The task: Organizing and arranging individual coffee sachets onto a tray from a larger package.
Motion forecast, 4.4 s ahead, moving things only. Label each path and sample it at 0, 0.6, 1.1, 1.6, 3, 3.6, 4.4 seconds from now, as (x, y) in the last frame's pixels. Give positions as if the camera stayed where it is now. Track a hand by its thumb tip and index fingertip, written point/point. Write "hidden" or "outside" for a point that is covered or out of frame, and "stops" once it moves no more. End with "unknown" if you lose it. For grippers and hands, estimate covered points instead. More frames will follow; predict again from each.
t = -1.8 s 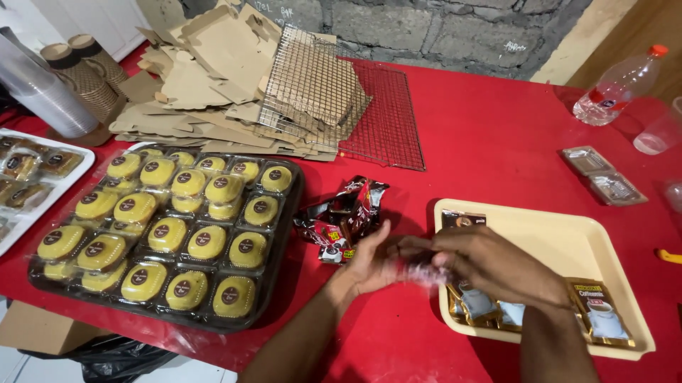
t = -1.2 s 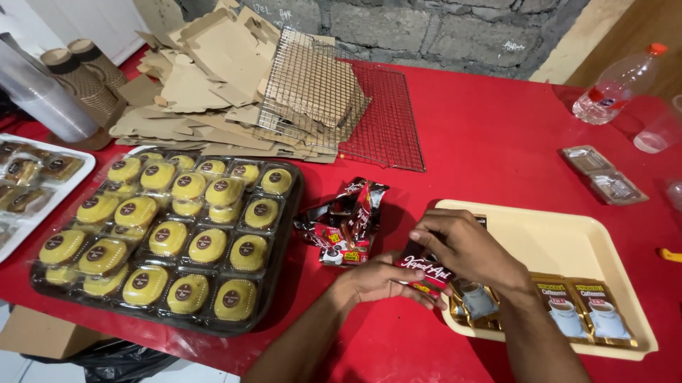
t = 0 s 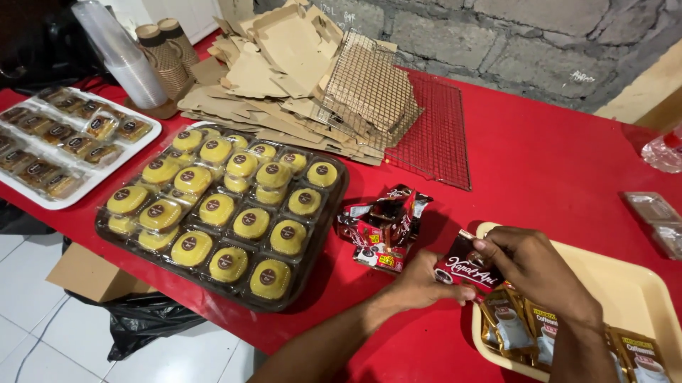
red and black Kapal Api coffee sachet: (469, 269) (471, 272) (482, 275) (489, 264) (489, 305) (479, 272) (501, 329)
left hand: (475, 294)/(472, 280) (478, 294)/(468, 287) (484, 291)/(473, 298) (465, 277)/(460, 278) (444, 253)/(458, 262) (446, 267)/(451, 268) (451, 256)/(460, 270)
right hand: (476, 244)/(501, 267) (474, 241)/(495, 267) (492, 235)/(508, 264) (508, 232)/(501, 254) (524, 266)/(549, 297) (501, 240)/(514, 260) (501, 277)/(500, 297)

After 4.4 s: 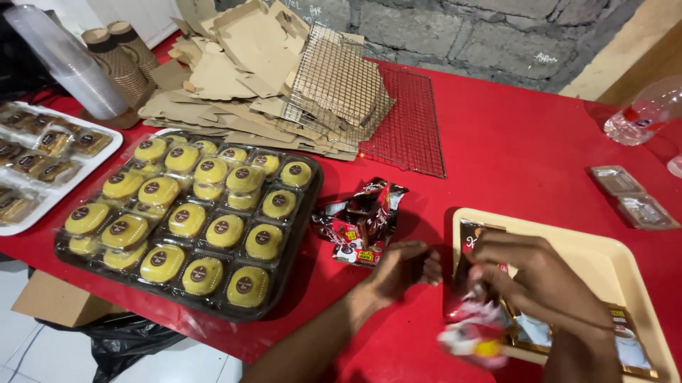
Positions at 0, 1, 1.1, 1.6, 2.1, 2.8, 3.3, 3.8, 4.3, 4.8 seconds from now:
red and black Kapal Api coffee sachet: (476, 316) (476, 300) (462, 254) (466, 251) (445, 280) (478, 234) (478, 231) (453, 292) (475, 294) (474, 320)
left hand: (428, 246)/(437, 259) (425, 245)/(437, 255) (423, 249)/(434, 258) (425, 245)/(438, 255) (422, 244)/(431, 254) (424, 244)/(436, 254) (425, 245)/(439, 255) (421, 238)/(449, 260) (422, 239)/(453, 261) (422, 239)/(454, 261)
right hand: (474, 264)/(474, 283) (469, 254)/(477, 275) (492, 236)/(476, 234) (465, 252)/(471, 261) (469, 277)/(470, 296) (488, 232)/(475, 226) (480, 221)/(472, 219) (483, 273)/(489, 290) (505, 265)/(506, 282) (481, 272)/(477, 281)

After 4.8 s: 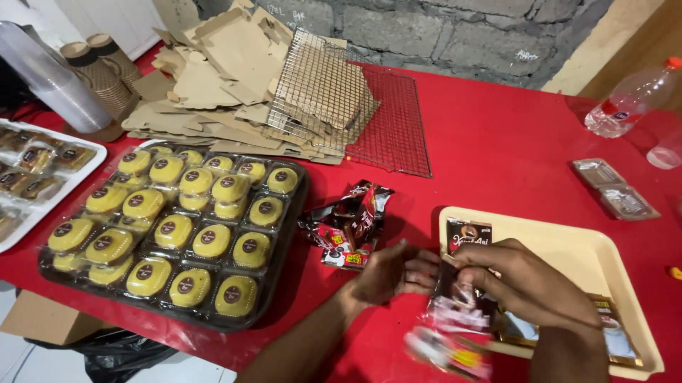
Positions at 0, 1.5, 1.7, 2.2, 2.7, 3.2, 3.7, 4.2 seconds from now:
red and black Kapal Api coffee sachet: (456, 319) (464, 318) (469, 234) (461, 235) (454, 235) (456, 238) stops
right hand: (461, 272)/(458, 280) (459, 271)/(447, 276) (499, 227)/(487, 219) (484, 238)/(487, 240) (474, 248)/(463, 240) (474, 240)/(463, 244) (456, 241)/(448, 235) (466, 247)/(446, 239)

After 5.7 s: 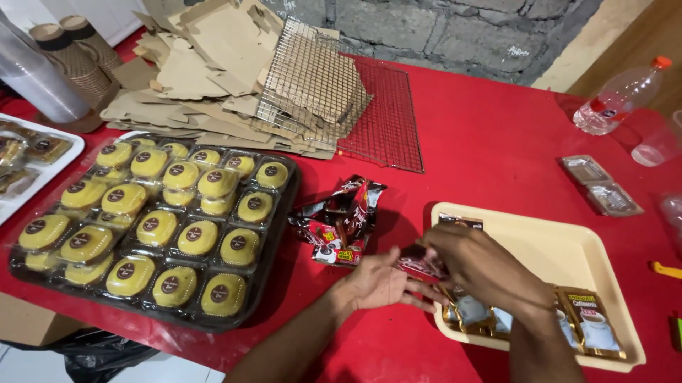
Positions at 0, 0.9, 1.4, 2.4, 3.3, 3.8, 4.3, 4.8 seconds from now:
red and black Kapal Api coffee sachet: (422, 265) (419, 246) (420, 259) (415, 235) (420, 245) (445, 299) (426, 259) (428, 227)
left hand: (398, 251)/(440, 255) (423, 257)/(413, 260) (427, 268)/(418, 266) (418, 256)/(410, 252) (426, 261)/(413, 256) (407, 252)/(406, 251) stops
right hand: (451, 264)/(437, 269) (416, 223)/(418, 231) (412, 227)/(418, 239) (428, 204)/(431, 219) (422, 223)/(428, 233) (437, 246)/(456, 269) (437, 231)/(451, 252) (428, 234)/(432, 249)

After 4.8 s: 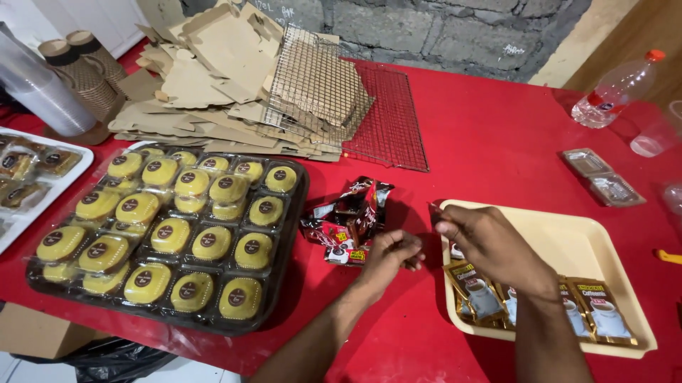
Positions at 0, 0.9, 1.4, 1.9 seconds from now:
red and black Kapal Api coffee sachet: (440, 221) (436, 247) (435, 239) (429, 225)
left hand: (418, 246)/(420, 246) (438, 263)/(437, 255) (433, 255)/(432, 253) (432, 248)/(425, 253)
right hand: (441, 228)/(445, 242) (430, 218)/(441, 233) (438, 201)/(444, 222) (461, 197)/(460, 215)

